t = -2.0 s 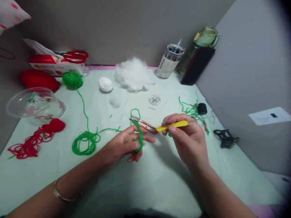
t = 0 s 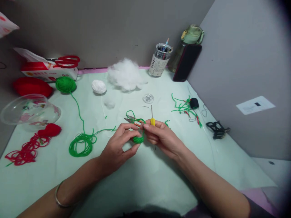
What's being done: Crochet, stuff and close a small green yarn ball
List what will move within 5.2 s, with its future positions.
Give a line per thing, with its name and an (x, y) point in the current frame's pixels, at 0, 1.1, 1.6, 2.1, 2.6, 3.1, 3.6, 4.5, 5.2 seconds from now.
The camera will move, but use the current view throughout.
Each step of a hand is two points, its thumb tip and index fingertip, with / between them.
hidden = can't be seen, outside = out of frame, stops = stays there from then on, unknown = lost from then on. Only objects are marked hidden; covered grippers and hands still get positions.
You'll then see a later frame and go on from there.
yellow-handled crochet hook: (153, 124) (188, 106) (181, 110) (193, 105) (173, 119) (166, 121) (166, 121) (163, 135) (173, 133)
small green crocheted ball with its working yarn: (138, 139) (135, 151) (132, 142) (132, 144) (131, 131) (131, 133) (132, 133) (138, 139) (148, 143)
left hand: (138, 143)/(142, 139) (135, 156)/(137, 150) (131, 146)/(133, 140) (131, 149)/(134, 142) (131, 131)/(134, 127) (133, 131)/(134, 129) (133, 133)/(134, 131) (140, 143)/(132, 124) (122, 106)/(110, 125)
right hand: (143, 124)/(145, 129) (174, 103)/(175, 98) (168, 105)/(170, 118) (182, 94)/(179, 106) (176, 109)/(158, 120) (156, 120)/(150, 121) (156, 120)/(150, 121) (138, 141)/(139, 136) (150, 144)/(149, 138)

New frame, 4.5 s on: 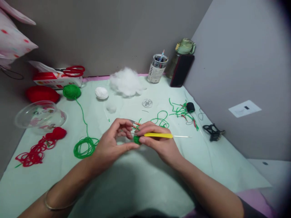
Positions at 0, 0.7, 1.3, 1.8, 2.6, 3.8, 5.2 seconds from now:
yellow-handled crochet hook: (159, 135) (166, 133) (170, 130) (163, 130) (164, 129) (171, 121) (176, 140)
small green crocheted ball with its working yarn: (137, 139) (145, 143) (148, 132) (142, 129) (142, 131) stops
left hand: (139, 143)/(132, 126) (123, 111)/(113, 127) (148, 141)/(146, 124) (146, 131)/(137, 112) (144, 134)/(142, 115) (146, 134)/(139, 110) (147, 134)/(142, 115)
right hand: (137, 141)/(138, 137) (147, 143)/(146, 138) (150, 131)/(151, 127) (143, 129)/(144, 125) (147, 126)/(144, 123) (158, 123)/(152, 122) (153, 134)/(145, 132)

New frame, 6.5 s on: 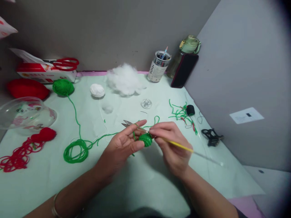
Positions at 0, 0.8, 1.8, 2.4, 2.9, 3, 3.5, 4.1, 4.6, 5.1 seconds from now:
yellow-handled crochet hook: (177, 145) (184, 128) (181, 127) (184, 126) (184, 127) (184, 127) (184, 128) (183, 146) (176, 150) (156, 126)
left hand: (146, 139)/(145, 120) (142, 136)/(145, 130) (141, 136)/(145, 131) (141, 135)/(145, 130) (141, 136)/(145, 130) (142, 137)/(145, 131) (143, 140)/(144, 132) (143, 140)/(144, 129) (147, 145)/(135, 112) (145, 146)/(142, 117)
right hand: (155, 137)/(149, 134) (168, 128)/(162, 126) (167, 128)/(161, 127) (169, 126)/(163, 126) (168, 129)/(161, 127) (168, 129)/(162, 127) (168, 129)/(162, 127) (159, 139)/(153, 136) (153, 140)/(147, 137) (147, 132)/(143, 130)

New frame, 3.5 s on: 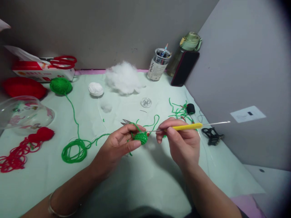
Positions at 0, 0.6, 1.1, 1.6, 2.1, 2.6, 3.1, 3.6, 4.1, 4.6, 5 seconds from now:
yellow-handled crochet hook: (185, 127) (183, 146) (176, 150) (156, 125) (160, 128) (158, 131) (154, 128) (149, 136) (151, 129) stops
small green crocheted ball with its working yarn: (141, 137) (141, 138) (143, 141) (142, 143) (143, 144) (143, 149) (138, 142) (132, 140) (134, 140) (136, 143) (137, 142)
left hand: (142, 140)/(143, 131) (143, 140)/(143, 128) (146, 145)/(134, 111) (144, 146)/(141, 116) (144, 146)/(147, 120) (143, 143)/(147, 125) (146, 143)/(141, 121) (143, 142)/(144, 126) (141, 137)/(144, 126) (143, 148)/(145, 125) (143, 147)/(144, 124)
right hand: (168, 129)/(161, 127) (159, 138)/(152, 136) (152, 140)/(146, 137) (146, 131)/(142, 129) (151, 130)/(151, 136) (148, 137)/(150, 143) (143, 133)/(145, 138) (134, 141)/(142, 149) (143, 130)/(147, 137) stops

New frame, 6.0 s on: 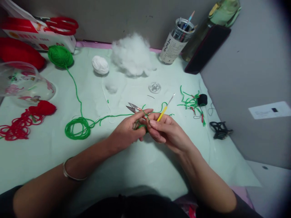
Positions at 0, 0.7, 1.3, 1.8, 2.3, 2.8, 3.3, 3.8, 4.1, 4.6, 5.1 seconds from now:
yellow-handled crochet hook: (161, 116) (167, 115) (160, 116) (159, 116) (160, 115) (159, 115) (161, 114) (165, 116) (167, 121) (179, 125) (226, 148)
small green crocheted ball with its working yarn: (140, 126) (144, 122) (141, 127) (139, 125) (144, 127) (143, 127) (144, 125) (146, 128) (146, 126) (158, 128) (193, 154)
left hand: (148, 129)/(153, 111) (152, 121)/(153, 105) (152, 132)/(153, 112) (146, 127)/(151, 116) (151, 127)/(154, 121) (151, 128)/(150, 124) (151, 125)/(151, 111) (150, 123)/(148, 104) (150, 122)/(147, 106) (140, 104)/(140, 96) (92, 78)/(94, 93)
right hand: (148, 119)/(154, 130) (152, 118)/(154, 127) (150, 117)/(156, 127) (145, 117)/(154, 127) (150, 115)/(157, 125) (148, 117)/(156, 126) (151, 113)/(156, 124) (156, 113)/(144, 114) (153, 122)/(146, 118) (161, 121)/(159, 120) (208, 140)/(185, 136)

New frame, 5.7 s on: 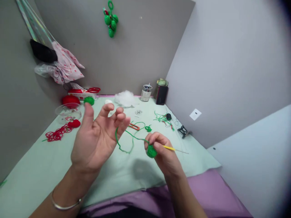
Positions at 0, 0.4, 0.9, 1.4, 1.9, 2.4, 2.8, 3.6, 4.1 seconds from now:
yellow-handled crochet hook: (165, 147) (155, 157) (148, 156) (151, 152) (154, 153) (157, 144) (161, 148) (161, 157) (159, 148)
small green crocheted ball with its working yarn: (152, 151) (140, 150) (133, 148) (134, 157) (134, 155) (135, 158) (134, 159) (134, 154) (135, 157)
left hand: (97, 102)/(116, 118) (142, 156)/(141, 137) (137, 151)/(132, 133) (139, 161)/(137, 138) (139, 159)/(137, 137) (139, 162)/(140, 144) (138, 164)/(143, 147) (137, 154)/(137, 137) (139, 160)/(141, 141)
right hand: (153, 143)/(151, 145) (141, 148)/(142, 147) (140, 151)/(136, 144) (145, 150)/(142, 150) (145, 151)/(140, 149) (152, 145)/(146, 150) (152, 151)/(145, 155) (149, 154)/(143, 152) (152, 149)/(146, 152)

